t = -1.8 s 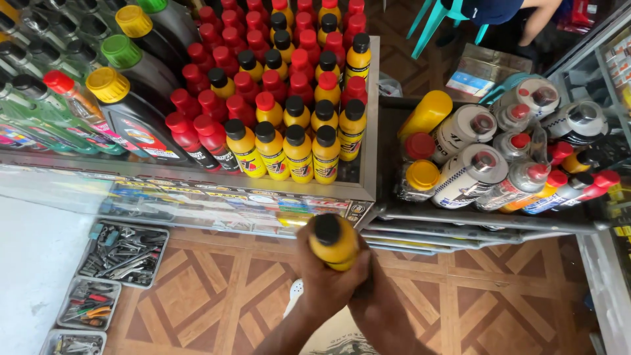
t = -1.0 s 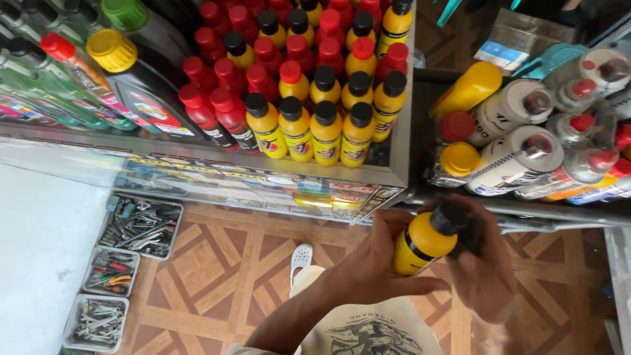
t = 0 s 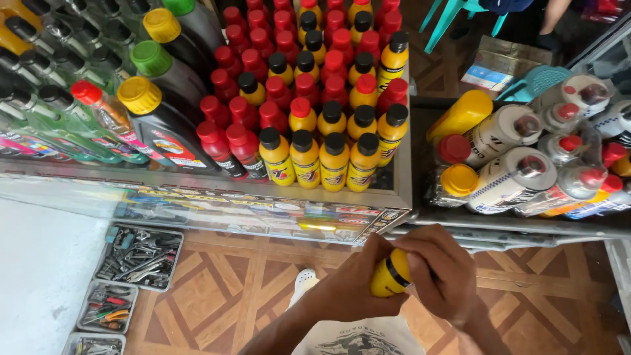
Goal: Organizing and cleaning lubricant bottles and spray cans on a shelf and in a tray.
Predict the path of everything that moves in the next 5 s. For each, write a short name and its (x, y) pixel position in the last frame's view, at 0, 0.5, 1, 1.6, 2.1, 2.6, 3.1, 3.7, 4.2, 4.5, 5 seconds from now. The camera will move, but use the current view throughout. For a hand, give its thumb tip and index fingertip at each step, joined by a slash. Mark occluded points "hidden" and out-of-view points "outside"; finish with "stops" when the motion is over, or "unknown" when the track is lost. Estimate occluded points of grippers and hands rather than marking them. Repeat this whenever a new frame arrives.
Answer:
yellow bottle with black cap: (393, 273) (415, 249) (466, 258) (503, 212) (455, 78) (394, 71) (380, 73) (383, 71) stops
yellow bottle with black cap: (393, 58) (393, 58) (393, 58) (393, 58) hidden hidden hidden (417, 53) (528, 154) (492, 234) (406, 213)
dark cleaning rag: (421, 262) (422, 287) (476, 278) (554, 173) (504, 43) (412, 56) (402, 54) (443, 33) (562, 122) (550, 216) (433, 256)
left hand: (401, 299)/(391, 256) (429, 275)/(419, 228) (474, 289)/(478, 238) (518, 235)/(516, 199) (450, 52)/(476, 13) (387, 51)/(392, 40) (381, 46)/(384, 39) (391, 47)/outside (427, 247)/(403, 230) (445, 288)/(435, 281) (408, 248)/(401, 212)
right hand: (409, 257)/(400, 242) (407, 295)/(412, 252) (470, 291)/(463, 257) (530, 191)/(513, 165) (491, 64)/(479, 38) (409, 68)/(398, 51) (396, 68)/(386, 54) (430, 44)/(427, 23) (556, 133)/(562, 103) (536, 230)/(515, 214) (400, 288)/(422, 230)

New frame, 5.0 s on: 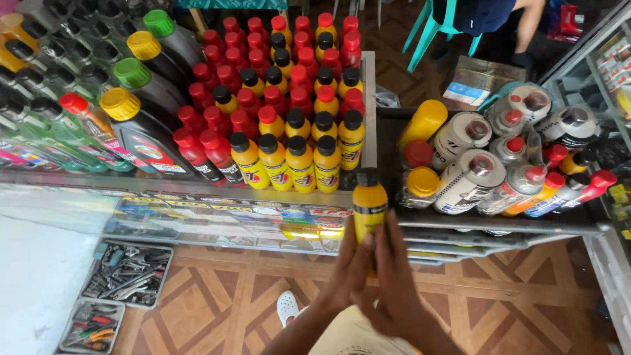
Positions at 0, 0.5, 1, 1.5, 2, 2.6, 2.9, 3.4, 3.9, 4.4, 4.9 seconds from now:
yellow bottle with black cap: (370, 212) (293, 218) (308, 222) (314, 227) (310, 232) (335, 247) (314, 228) (300, 231) (304, 232) (320, 240) (317, 231)
dark cleaning rag: (388, 248) (303, 282) (315, 278) (324, 284) (322, 285) (352, 266) (324, 280) (318, 292) (316, 294) (332, 286) (330, 279)
left hand: (370, 244)/(367, 212) (302, 243)/(298, 216) (323, 247)/(314, 214) (327, 245)/(319, 217) (318, 246)/(321, 228) (336, 260)/(336, 232) (320, 244)/(321, 218) (315, 246)/(311, 223) (309, 248)/(307, 219) (319, 248)/(323, 229) (321, 247)/(322, 220)
right hand: (361, 280)/(379, 224) (288, 309)/(313, 239) (306, 302)/(328, 234) (313, 307)/(334, 242) (310, 304)/(331, 236) (341, 302)/(352, 228) (313, 313)/(336, 238) (306, 319)/(326, 243) (303, 328)/(325, 250) (321, 318)/(342, 241) (320, 304)/(340, 240)

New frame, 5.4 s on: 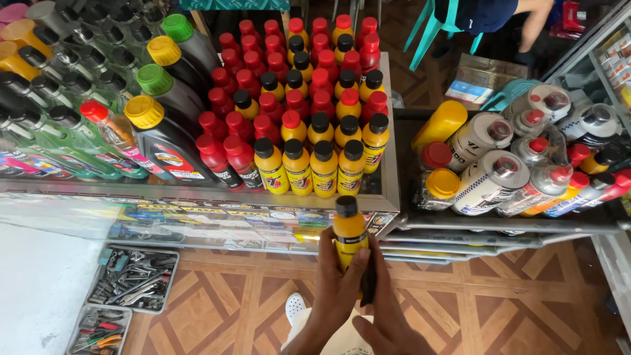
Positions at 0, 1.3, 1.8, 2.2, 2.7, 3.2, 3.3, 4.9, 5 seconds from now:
yellow bottle with black cap: (351, 237) (377, 253) (349, 257) (363, 265) (377, 292) (368, 293) (368, 290) (364, 265) (369, 263)
dark cleaning rag: (368, 285) (393, 246) (383, 262) (403, 275) (392, 252) hidden hidden hidden (588, 275)
left hand: (362, 253)/(354, 231) (381, 268)/(384, 243) (378, 264)/(368, 247) (381, 285)/(373, 256) (390, 303)/(389, 258) (382, 307)/(375, 271) (382, 307)/(376, 272) (372, 286)/(361, 263) (386, 283)/(373, 260)
right hand: (360, 312)/(374, 244) (380, 278)/(393, 213) (383, 276)/(372, 249) (409, 271)/(395, 257) (377, 270)/(378, 234) (366, 263)/(370, 243) (366, 259)/(372, 241) unknown

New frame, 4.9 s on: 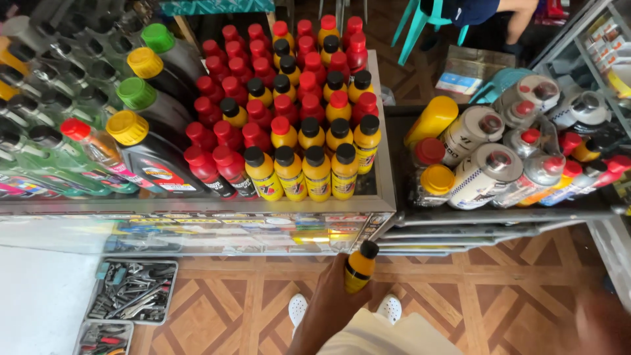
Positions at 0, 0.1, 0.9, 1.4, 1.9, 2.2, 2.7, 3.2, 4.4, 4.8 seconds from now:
yellow bottle with black cap: (360, 268) (365, 267) (393, 238) (400, 232) (443, 223) (470, 187) (418, 55) (358, 66) stops
red bottle with black label: (357, 52) (357, 52) (357, 52) (357, 52) (357, 52) (357, 52) (357, 52) (357, 52) (362, 45) (434, 61)
dark cleaning rag: hidden (585, 274) (488, 253) (462, 248) (485, 185) (524, 161) (467, 3) (379, 45) (382, 34) (494, 40)
left hand: (370, 290)/(357, 267) (383, 287)/(369, 264) (413, 256)/(400, 227) (423, 244)/(406, 222) (455, 242)/(452, 193) (485, 214)/(469, 165) (417, 64)/(420, 37) outside (312, 138)/(320, 106) (362, 207)/(352, 167)

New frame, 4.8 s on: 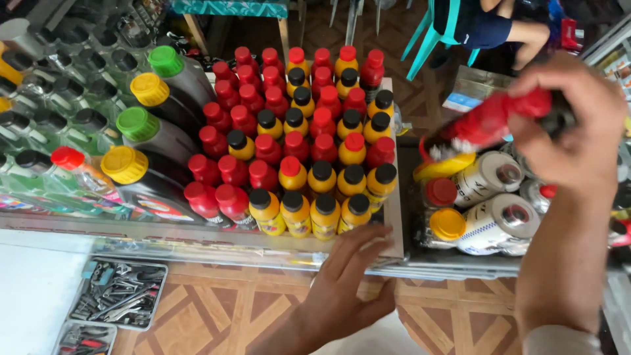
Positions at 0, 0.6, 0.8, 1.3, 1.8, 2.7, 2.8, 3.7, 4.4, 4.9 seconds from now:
red bottle with black label: (483, 123) (392, 300) (426, 329) (396, 339) (326, 302) (337, 331) (312, 315) (386, 328) outside (408, 334)
dark cleaning rag: (559, 113) outside (455, 340) (409, 351) (389, 344) (340, 329) (351, 331) (408, 346) (463, 334) outside
left hand: (393, 282)/(389, 241) (398, 334)/(382, 291) outside/(422, 327) outside/(390, 326) (323, 321)/(333, 295) (320, 343)/(343, 327) (299, 330)/(312, 297) (383, 335)/(380, 299) outside/(439, 336) (436, 345)/(405, 320)
right hand: (515, 124)/(518, 89) outside/(413, 321) (453, 351)/(452, 295) (416, 323)/(400, 296) outside/(334, 334) outside/(342, 291) outside/(322, 328) outside/(413, 322) outside/(447, 300) outside/(419, 331)

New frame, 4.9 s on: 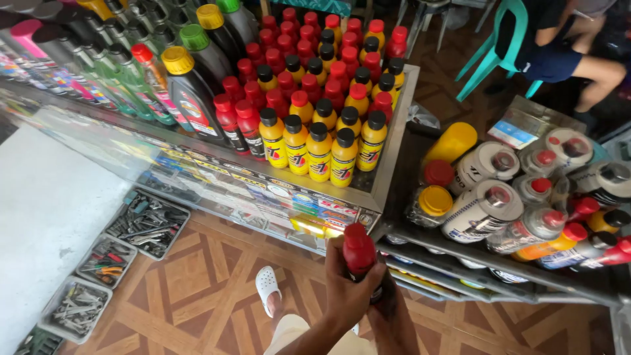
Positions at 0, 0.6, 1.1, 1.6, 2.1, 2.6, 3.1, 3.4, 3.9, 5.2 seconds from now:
red bottle with black label: (361, 258) (329, 272) (289, 239) (249, 222) (246, 219) (308, 255) (359, 283) (367, 274) (349, 218) (382, 168)
dark cleaning rag: (385, 294) (377, 252) (352, 238) (311, 200) (292, 257) (354, 278) (368, 248) (377, 242) hidden (435, 166)
left hand: (380, 268)/(359, 242) (335, 283)/(338, 265) (283, 243)/(298, 226) (244, 247)/(246, 214) (251, 231)/(250, 201) (311, 278)/(317, 238) (367, 286)/(360, 242) (373, 294)/(364, 251) (356, 248)/(342, 190) (374, 205)/(368, 141)
right hand: (369, 313)/(377, 271) (376, 278)/(377, 256) (360, 216)/(339, 226) (307, 221)/(312, 199) (274, 267)/(288, 243) (348, 286)/(344, 276) (362, 274)/(375, 226) (374, 268)/(365, 245) (367, 266)/(368, 241) (409, 179)/(414, 144)

